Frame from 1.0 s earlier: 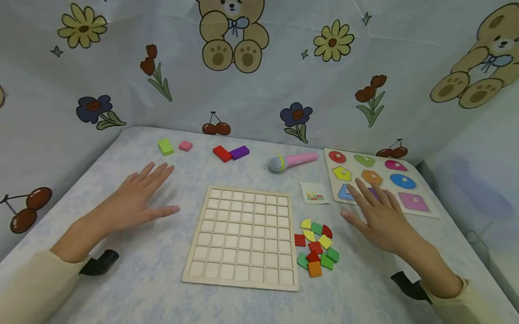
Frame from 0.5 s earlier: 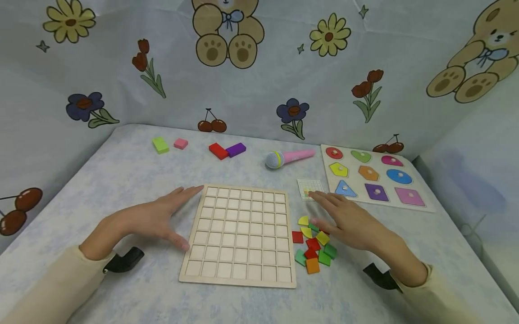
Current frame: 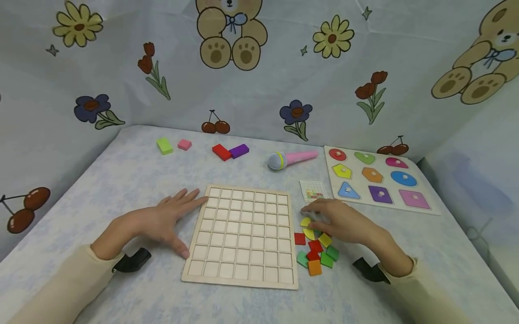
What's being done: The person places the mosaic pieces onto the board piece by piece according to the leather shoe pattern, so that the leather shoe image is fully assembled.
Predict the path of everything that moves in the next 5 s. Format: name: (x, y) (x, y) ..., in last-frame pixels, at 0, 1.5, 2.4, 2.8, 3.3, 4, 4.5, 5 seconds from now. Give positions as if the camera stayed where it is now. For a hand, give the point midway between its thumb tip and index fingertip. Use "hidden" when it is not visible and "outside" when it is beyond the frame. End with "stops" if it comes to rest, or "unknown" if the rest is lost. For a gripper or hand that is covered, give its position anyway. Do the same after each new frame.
yellow quarter-circle tile: (306, 221) (293, 216) (238, 219) (221, 224) stops
right hand: (308, 222) (297, 218) (244, 219) (228, 222) (226, 226) (267, 221) (298, 233) (313, 234)

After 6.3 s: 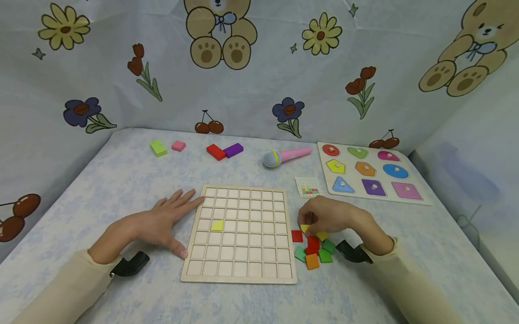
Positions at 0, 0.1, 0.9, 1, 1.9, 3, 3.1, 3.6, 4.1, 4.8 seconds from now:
yellow quarter-circle tile: (305, 228) (305, 226) (283, 217) (277, 216) (240, 226) stops
right hand: (307, 234) (307, 232) (285, 216) (279, 215) (241, 225) (255, 239) (257, 239) (297, 237) (324, 240) (325, 239)

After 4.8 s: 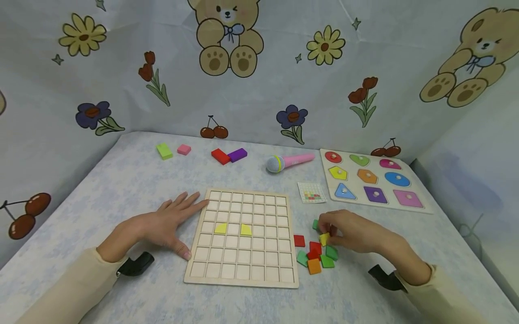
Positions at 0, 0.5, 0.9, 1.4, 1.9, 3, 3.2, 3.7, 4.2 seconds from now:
yellow square tile: (324, 238) (298, 229) (251, 233) (232, 237) (231, 241) stops
right hand: (327, 243) (302, 231) (256, 232) (234, 233) (238, 241) (265, 253) (281, 254) (307, 266) (313, 266)

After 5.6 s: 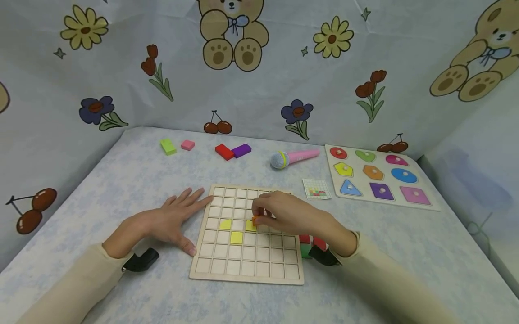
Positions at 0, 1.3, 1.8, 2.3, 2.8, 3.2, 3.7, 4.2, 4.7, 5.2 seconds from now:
orange square tile: (255, 220) (224, 237) stops
green square tile: (306, 250) (306, 250) (306, 250) (306, 250) (306, 250) (306, 250) (306, 250) (306, 250) (307, 253) (293, 237)
right hand: (259, 224) (226, 238) (227, 243) (237, 244) (285, 234) (304, 236) (312, 250) (312, 257) (311, 258) (298, 243)

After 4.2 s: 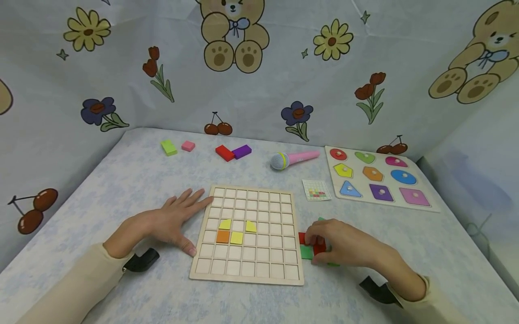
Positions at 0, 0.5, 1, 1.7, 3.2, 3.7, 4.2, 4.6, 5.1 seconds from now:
green square tile: (307, 252) (307, 254) (293, 237) (223, 247) stops
red square tile: (319, 241) (319, 241) (319, 241) (319, 241) (319, 241) (319, 241) (319, 241) (323, 243) (291, 238)
right hand: (312, 257) (311, 259) (298, 244) (228, 251) (233, 261) (304, 249) (323, 250) (322, 247) (296, 240)

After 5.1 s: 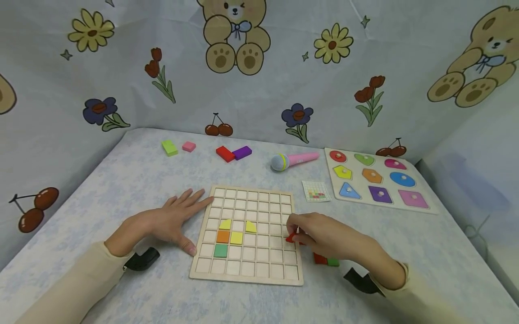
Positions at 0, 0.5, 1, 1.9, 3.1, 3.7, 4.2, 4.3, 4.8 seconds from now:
red square tile: (291, 238) (257, 238) (238, 247) (236, 247) (234, 253) stops
right hand: (295, 241) (258, 242) (239, 246) (238, 252) (241, 259) (243, 259) (284, 249) (293, 246) (316, 233)

